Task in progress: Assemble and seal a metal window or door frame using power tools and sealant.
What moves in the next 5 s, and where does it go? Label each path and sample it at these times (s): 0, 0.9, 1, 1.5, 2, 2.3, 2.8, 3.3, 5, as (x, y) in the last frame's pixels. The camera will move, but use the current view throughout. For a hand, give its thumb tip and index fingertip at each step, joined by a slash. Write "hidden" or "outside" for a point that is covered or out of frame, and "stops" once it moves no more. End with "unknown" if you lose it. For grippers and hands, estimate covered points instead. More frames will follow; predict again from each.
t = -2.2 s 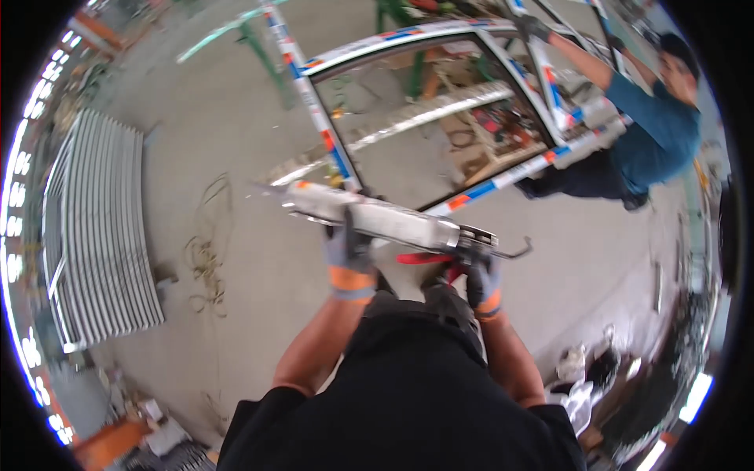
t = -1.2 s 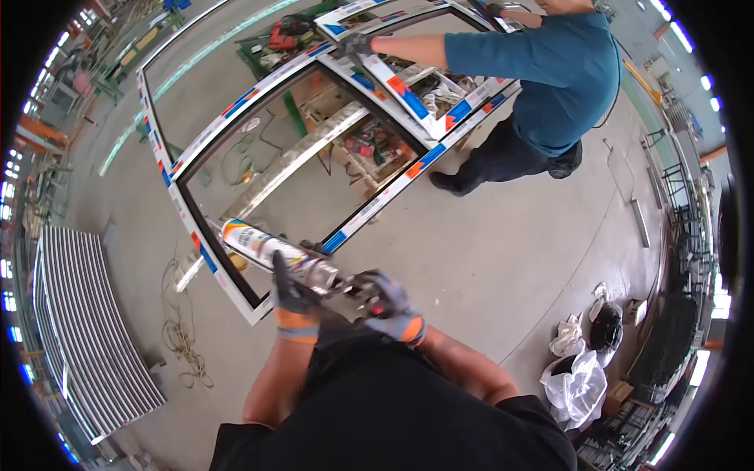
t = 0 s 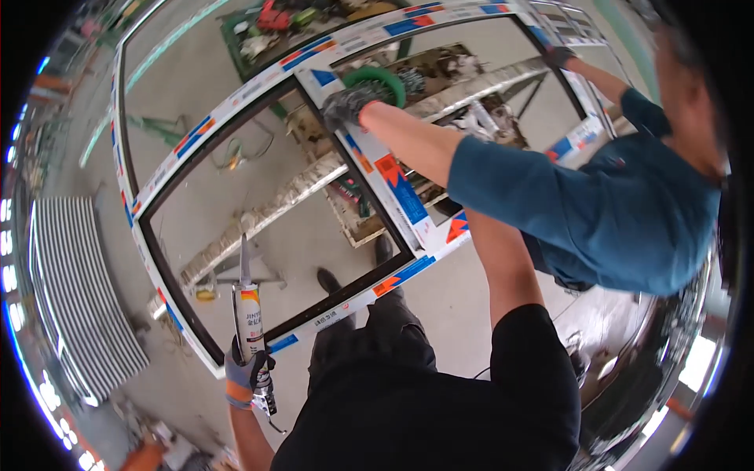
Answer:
caulking gun with sealant tube: (250, 330) (315, 320) (320, 317) (332, 309) (295, 306) (196, 300) (280, 281) (311, 261) (329, 221)
stained white rag: (481, 125) (442, 148) (447, 153) (380, 249) (437, 213) (466, 132) (456, 141) stops
left hand: (265, 349)/(260, 337) (322, 347)/(311, 323) (323, 347)/(311, 321) (332, 340)/(324, 304) (294, 326)/(277, 291) (213, 314)/(196, 302) (249, 274)/(264, 268) (298, 245)/(303, 249) (417, 167)/(416, 153)
right hand: (351, 114)/(351, 108) (431, 132)/(420, 129) (458, 173)/(451, 164) (370, 245)/(363, 224) (466, 153)/(461, 153) (474, 127)/(472, 117) (381, 256)/(378, 226) (308, 253)/(319, 248) (416, 189)/(410, 184)

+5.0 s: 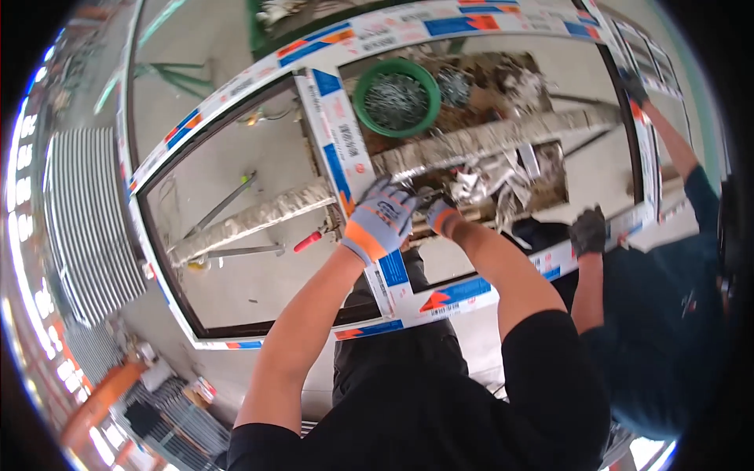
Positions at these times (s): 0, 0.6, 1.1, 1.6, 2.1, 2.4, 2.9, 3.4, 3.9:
orange mallet with wooden handle: hidden (462, 215) (527, 305) (495, 309) (451, 315) (441, 320) (496, 315) (505, 301) (508, 299)
left hand: (421, 219)/(425, 200) (424, 215)/(424, 196) (431, 229)/(420, 218) (430, 226)/(420, 212) (434, 225)/(423, 213) (434, 227)/(425, 215) (339, 260)/(333, 240) (289, 333)/(297, 307) (314, 300)/(308, 267)
right hand: (431, 208)/(427, 199) (495, 240)/(501, 231) (508, 333)/(512, 335) (485, 331)/(492, 335) (443, 342)/(457, 342) (436, 342)/(449, 342) (465, 320)/(465, 314) (481, 305)/(475, 299) (477, 318)/(475, 311)

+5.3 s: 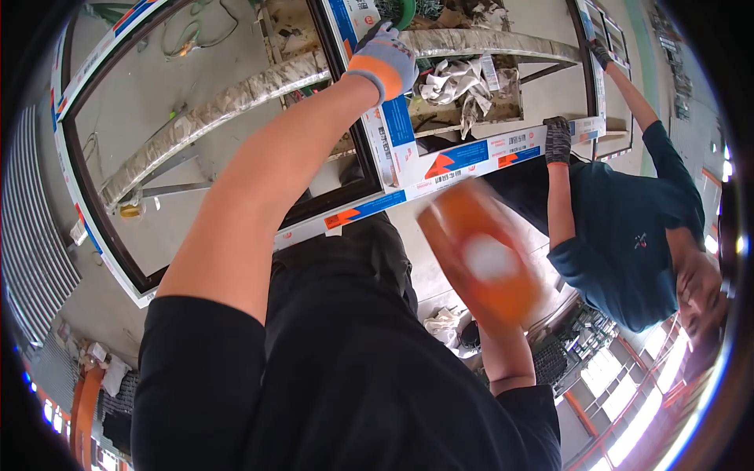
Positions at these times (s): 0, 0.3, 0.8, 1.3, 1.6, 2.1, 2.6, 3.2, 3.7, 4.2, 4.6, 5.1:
orange mallet with wooden handle: (485, 273) (443, 192) (488, 167) (488, 180) (490, 170) (478, 165) (489, 163) (461, 192) (430, 200) (417, 197) (409, 188) (469, 27)
left hand: (412, 70)/(396, 60) (415, 69)/(400, 53) (415, 82)/(404, 67) (385, 82)/(375, 71) (391, 77)/(375, 63) (396, 76)/(371, 62) (393, 73)/(369, 63) (413, 76)/(389, 65) (413, 76)/(390, 65) (413, 76)/(388, 70) (388, 84)/(370, 74) (403, 83)/(387, 78)
right hand: (443, 236)/(452, 209) (447, 208)/(451, 210) (480, 190)/(471, 199) (478, 200)/(468, 208) (481, 187)/(471, 196) (471, 186)/(467, 193) (481, 184)/(478, 192) (462, 215)/(461, 221) (432, 221)/(439, 221) (422, 222)/(431, 219) (415, 217)/(418, 215) (460, 59)/(452, 66)

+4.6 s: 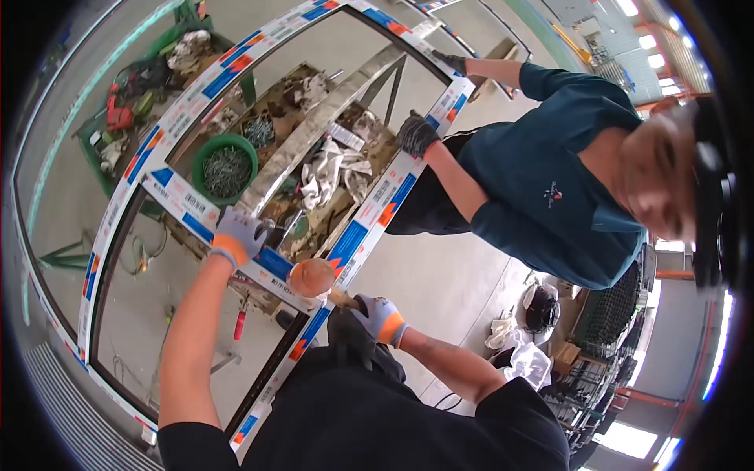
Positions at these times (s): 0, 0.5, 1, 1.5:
orange mallet with wooden handle: (332, 292) (264, 154) (152, 80) (190, 182)
right hand: (350, 310)/(355, 303) (276, 187)/(279, 193) (178, 115)/(181, 111) (223, 192)/(225, 184)

